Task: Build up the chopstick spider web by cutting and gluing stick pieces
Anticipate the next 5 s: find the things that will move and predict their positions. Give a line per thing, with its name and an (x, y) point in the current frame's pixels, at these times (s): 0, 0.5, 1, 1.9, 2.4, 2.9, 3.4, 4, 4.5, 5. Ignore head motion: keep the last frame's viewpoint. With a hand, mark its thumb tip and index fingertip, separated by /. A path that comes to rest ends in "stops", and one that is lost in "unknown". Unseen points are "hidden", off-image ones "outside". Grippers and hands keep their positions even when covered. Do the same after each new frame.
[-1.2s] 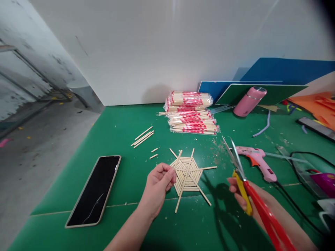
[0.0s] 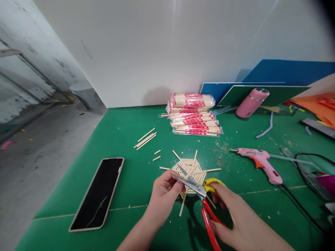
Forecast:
red and yellow handled scissors: (203, 194) (205, 195) (207, 197) (210, 204) (212, 204) (215, 206) (213, 203) (215, 207) stops
long wooden chopstick: (187, 176) (189, 181) (189, 183) (193, 189) (193, 189) (195, 192) (195, 191) (195, 195) (196, 195) (197, 199)
left hand: (185, 180)/(182, 183) (187, 185)/(185, 186) (188, 187)/(186, 188) (195, 195)/(190, 196) (196, 194)/(190, 197) (199, 197)/(192, 199) (198, 197)/(191, 198) (200, 202)/(192, 205) (200, 205)/(193, 205) (201, 202)/(191, 207)
right hand: (213, 217)/(203, 190) (214, 217)/(209, 187) (215, 219)/(208, 191) (218, 229)/(213, 194) (213, 232)/(214, 200) (220, 224)/(213, 201) (213, 219)/(212, 198) (219, 224)/(218, 210) stops

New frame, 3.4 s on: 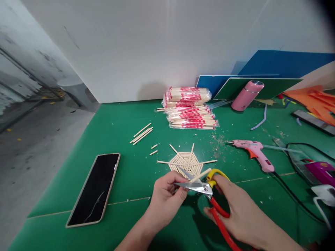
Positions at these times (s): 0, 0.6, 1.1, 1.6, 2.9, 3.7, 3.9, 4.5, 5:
red and yellow handled scissors: (209, 192) (211, 195) (211, 195) (212, 197) (213, 193) (212, 192) (213, 192) (215, 194) (215, 196)
long wooden chopstick: (191, 181) (192, 185) (192, 185) (194, 189) (194, 183) (194, 181) (195, 183) (196, 184) (197, 186)
left hand: (195, 187)/(188, 188) (196, 191)/(189, 194) (197, 193)/(190, 194) (197, 191)/(187, 197) (192, 187)/(198, 194) (191, 187)/(198, 193) (193, 189)/(199, 198) (197, 188)/(201, 197) (200, 193)/(201, 205)
right hand: (209, 207)/(209, 187) (215, 211)/(214, 199) (215, 212)/(212, 198) (216, 212)/(214, 197) (217, 208)/(216, 198) (214, 208)/(216, 196) (213, 213)/(217, 196) (220, 209)/(218, 200) (216, 214)/(218, 197)

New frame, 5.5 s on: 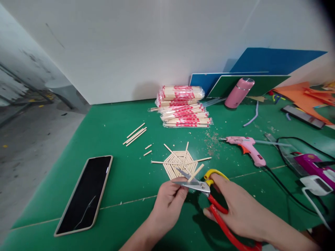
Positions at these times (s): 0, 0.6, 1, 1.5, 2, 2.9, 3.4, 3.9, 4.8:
red and yellow handled scissors: (208, 190) (211, 200) (208, 191) (212, 199) (209, 190) (211, 194) (214, 197) (213, 199) (242, 167)
long wooden chopstick: (189, 181) (192, 192) (190, 184) (192, 192) (190, 181) (191, 186) (194, 190) (193, 192) (171, 175)
left hand: (191, 186)/(193, 196) (195, 195)/(192, 210) (191, 188)/(191, 198) (194, 195)/(190, 212) (193, 188)/(192, 199) (193, 193)/(195, 200) (197, 200)/(198, 206) (195, 205)/(197, 210) (173, 179)/(175, 181)
right hand: (208, 209)/(212, 194) (218, 215)/(215, 202) (210, 212)/(214, 196) (217, 217)/(216, 200) (212, 209)/(214, 193) (215, 212)/(216, 197) (222, 221)/(219, 192) (230, 245)/(214, 179) (236, 177)/(245, 162)

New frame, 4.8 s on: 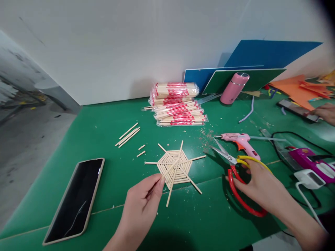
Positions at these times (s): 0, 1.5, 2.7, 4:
long wooden chopstick: (163, 177) (181, 185) (137, 183) (137, 183)
short cut chopstick piece: hidden hidden (188, 191) (179, 185)
chopstick spider web: (175, 165) (175, 165) (175, 165) (175, 157)
left hand: (164, 182)/(167, 184) (175, 189)/(178, 190) (171, 195)/(173, 189) (172, 189)/(177, 187)
right hand: (230, 175)/(239, 159) (187, 187)/(186, 191) (196, 189)/(188, 183) (194, 172)/(198, 175)

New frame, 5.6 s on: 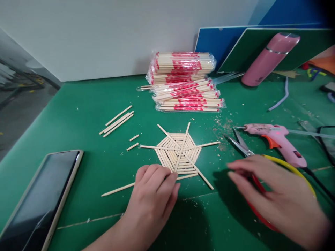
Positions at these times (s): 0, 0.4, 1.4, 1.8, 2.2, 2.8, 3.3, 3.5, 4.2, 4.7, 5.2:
pink hot glue gun: (274, 137) (274, 137) (274, 137) (274, 137) (274, 137) (274, 137) (274, 137) (274, 137) (274, 137) (275, 136) (283, 133)
left hand: (177, 184)/(181, 178) (176, 184)/(181, 176) (174, 179)/(178, 181) (178, 186)/(184, 178) (178, 189)/(186, 177) (177, 191)/(186, 177) (176, 190)/(187, 176) (175, 193)/(188, 177) (171, 187)/(187, 177) (177, 190)/(186, 182) (179, 192)/(184, 186)

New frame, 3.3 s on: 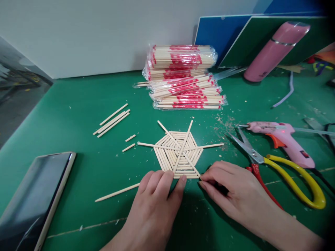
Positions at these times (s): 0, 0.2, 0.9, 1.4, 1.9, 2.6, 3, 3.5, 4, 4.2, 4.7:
pink hot glue gun: (280, 135) (280, 135) (280, 135) (280, 135) (291, 132) (240, 188) (239, 186) (237, 186) (240, 187) (241, 187) (249, 188)
short cut chopstick piece: (187, 177) (188, 177) (188, 178) (189, 181) (189, 184) (184, 184) (182, 183) (182, 183) (184, 183) stops
left hand: (175, 195)/(186, 179) (174, 198)/(187, 180) (169, 192)/(187, 180) (176, 195)/(185, 185) (178, 197)/(184, 189) (177, 210)/(184, 189) (177, 210)/(184, 189) (175, 210)/(184, 189) stops
right hand: (206, 182)/(203, 186) (206, 182)/(202, 187) (242, 158)/(239, 150) (287, 151)/(292, 146) (302, 155)/(289, 152) (240, 217)/(225, 187) (240, 216)/(224, 184) (237, 215)/(221, 191) (239, 218)/(222, 190) (240, 217)/(226, 196) (246, 219)/(238, 207)

